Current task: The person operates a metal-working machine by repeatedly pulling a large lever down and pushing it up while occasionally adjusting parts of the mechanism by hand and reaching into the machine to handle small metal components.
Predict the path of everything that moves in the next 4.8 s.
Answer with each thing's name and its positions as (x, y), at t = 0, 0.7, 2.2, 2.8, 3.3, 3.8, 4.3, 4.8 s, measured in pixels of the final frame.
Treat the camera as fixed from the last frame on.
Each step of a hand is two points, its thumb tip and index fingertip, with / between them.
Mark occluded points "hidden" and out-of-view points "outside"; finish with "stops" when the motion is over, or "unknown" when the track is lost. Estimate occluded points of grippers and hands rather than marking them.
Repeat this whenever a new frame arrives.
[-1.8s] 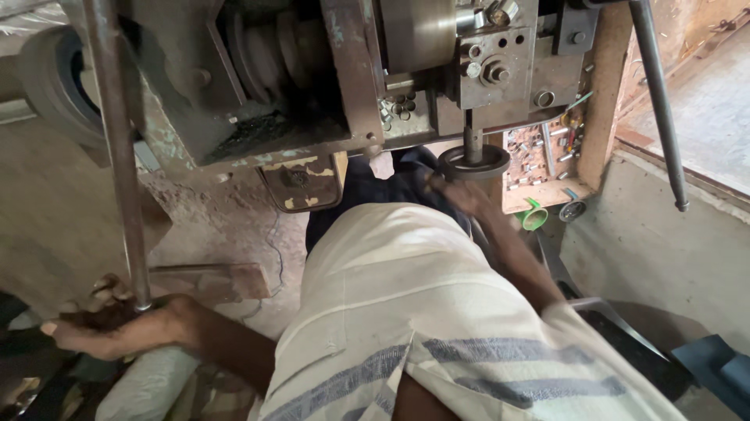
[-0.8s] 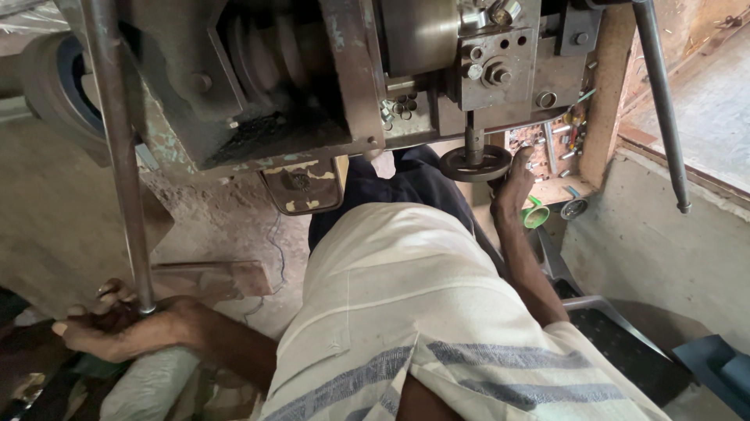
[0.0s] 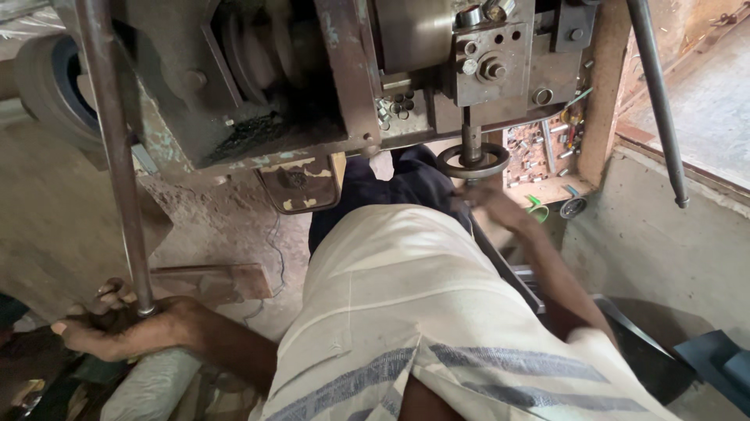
left hand: (57, 334)/(73, 307) (56, 338)/(73, 311) (56, 337)/(72, 309) (73, 341)/(92, 313) (56, 341)/(79, 317) (60, 337)/(81, 311) (63, 341)/(79, 310) (66, 340)/(83, 308)
right hand: (467, 187)/(460, 195) (498, 170)/(488, 158) (454, 170)/(454, 159) (462, 168)/(461, 158) (453, 179)/(447, 175) (531, 152)/(495, 167) (476, 174)/(463, 191) (450, 195)/(446, 204)

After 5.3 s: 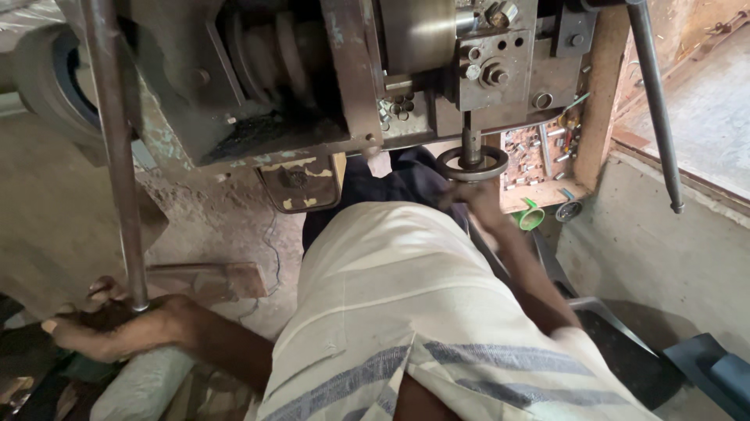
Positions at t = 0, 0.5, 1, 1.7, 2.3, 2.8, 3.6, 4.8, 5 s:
right hand: (450, 186)/(446, 186) (494, 159)/(475, 165) (526, 150)/(489, 171) (485, 170)/(477, 172) (443, 177)/(441, 169) (445, 184)/(443, 192) (529, 154)/(491, 176) (478, 181)/(474, 180) (453, 175)/(452, 166)

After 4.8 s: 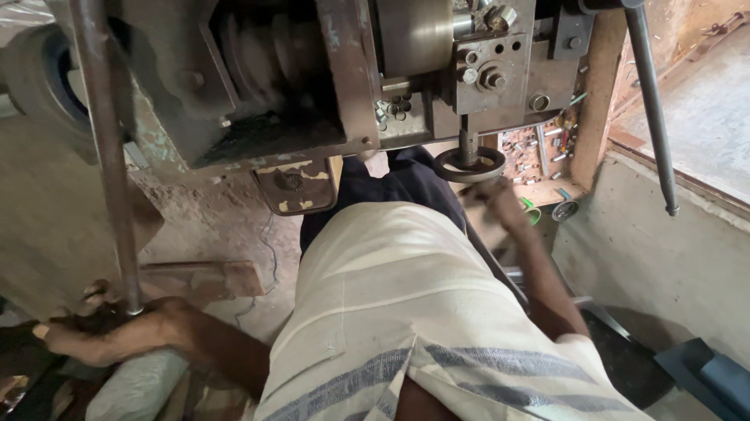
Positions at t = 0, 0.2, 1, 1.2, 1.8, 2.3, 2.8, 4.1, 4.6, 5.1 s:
left hand: (44, 335)/(67, 311) (46, 337)/(62, 314) (49, 340)/(78, 313) (47, 340)/(74, 315) (52, 343)/(71, 314) (50, 336)/(70, 310) (40, 339)/(73, 315) (50, 347)/(68, 310) (68, 339)/(68, 308) (46, 342)/(63, 311)
right hand: (478, 182)/(474, 180) (454, 176)/(452, 166) (532, 154)/(491, 174) (517, 161)/(488, 166) (444, 191)/(446, 202) (446, 187)/(441, 187) (490, 169)/(469, 174) (490, 168)/(485, 163) (459, 168)/(453, 160) (445, 180)/(443, 179)

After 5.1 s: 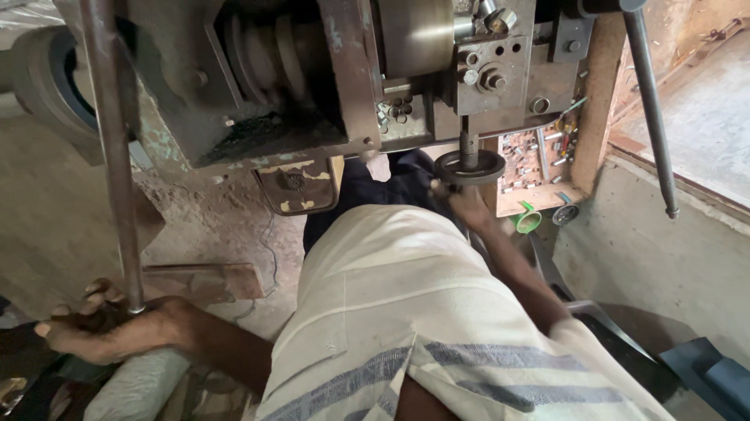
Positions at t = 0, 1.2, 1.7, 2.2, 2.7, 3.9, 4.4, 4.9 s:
long steel lever with ball end: (116, 150) (114, 149) (118, 145) (123, 141) (128, 140) (119, 138) (116, 138) (109, 139)
left hand: (44, 336)/(62, 305) (53, 338)/(68, 308) (43, 328)/(69, 307) (46, 338)/(70, 307) (54, 326)/(69, 301) (39, 327)/(53, 304) (75, 332)/(79, 309) (40, 327)/(69, 313)
right hand: (444, 179)/(441, 178) (501, 163)/(476, 171) (451, 197)/(451, 213) (448, 189)/(443, 189) (493, 170)/(479, 185) (468, 170)/(466, 164) (456, 164)/(450, 164) (452, 174)/(451, 166)

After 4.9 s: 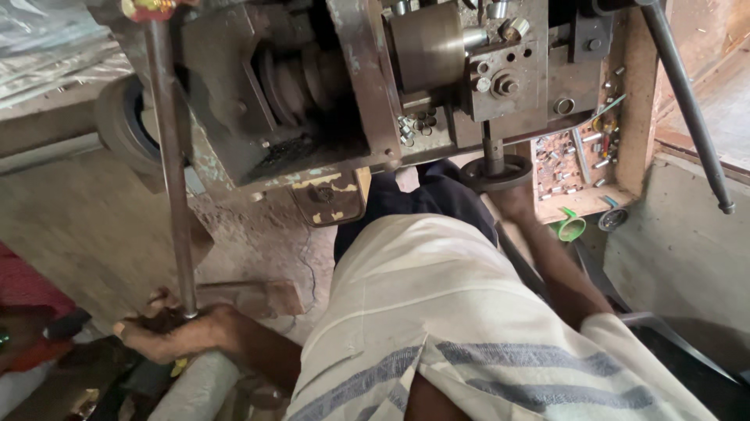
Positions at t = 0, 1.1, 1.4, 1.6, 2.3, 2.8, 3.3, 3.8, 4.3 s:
long steel lever with ball end: (173, 164) (173, 163) (177, 165) (182, 165) (176, 166) (175, 165) (172, 164) (198, 150) (194, 158)
left hand: (118, 329)/(141, 317) (115, 330)/(130, 310) (116, 325)/(114, 301) (119, 323)/(130, 303) (126, 330)/(117, 304) (119, 328)/(136, 314) (119, 333)/(134, 313) (122, 312)/(143, 291) (140, 315)/(163, 299)
right hand: (483, 183)/(482, 175) (526, 161)/(505, 175) (480, 173)/(481, 171) (508, 192)/(499, 200) (512, 179)/(501, 182) (546, 162)/(511, 168) (558, 154)/(525, 182) (525, 187)/(515, 182) (517, 189)/(505, 197)

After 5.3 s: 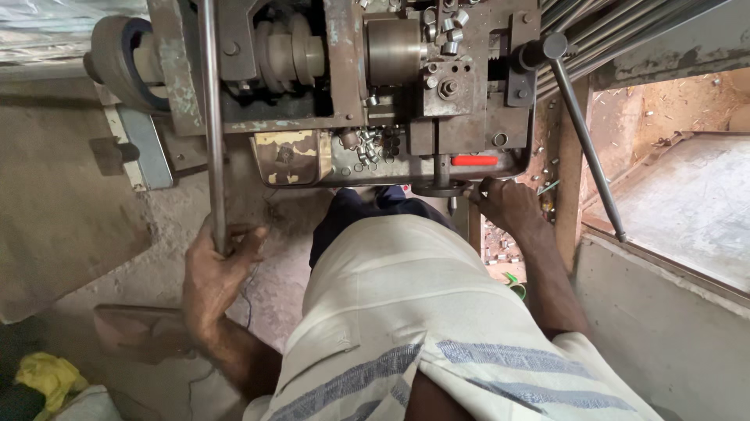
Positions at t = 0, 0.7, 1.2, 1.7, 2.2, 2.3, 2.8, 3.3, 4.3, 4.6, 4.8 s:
left hand: (264, 232)/(248, 222) (178, 239)/(8, 165) (171, 379)/outside (143, 381)/outside (73, 412)/outside (69, 411)/outside (115, 318)/outside (189, 240)/(118, 215) (230, 208)/(212, 200) (227, 204)/(215, 205) (227, 203)/(214, 205)
right hand: (469, 193)/(487, 192) (582, 126)/(619, 71) unknown

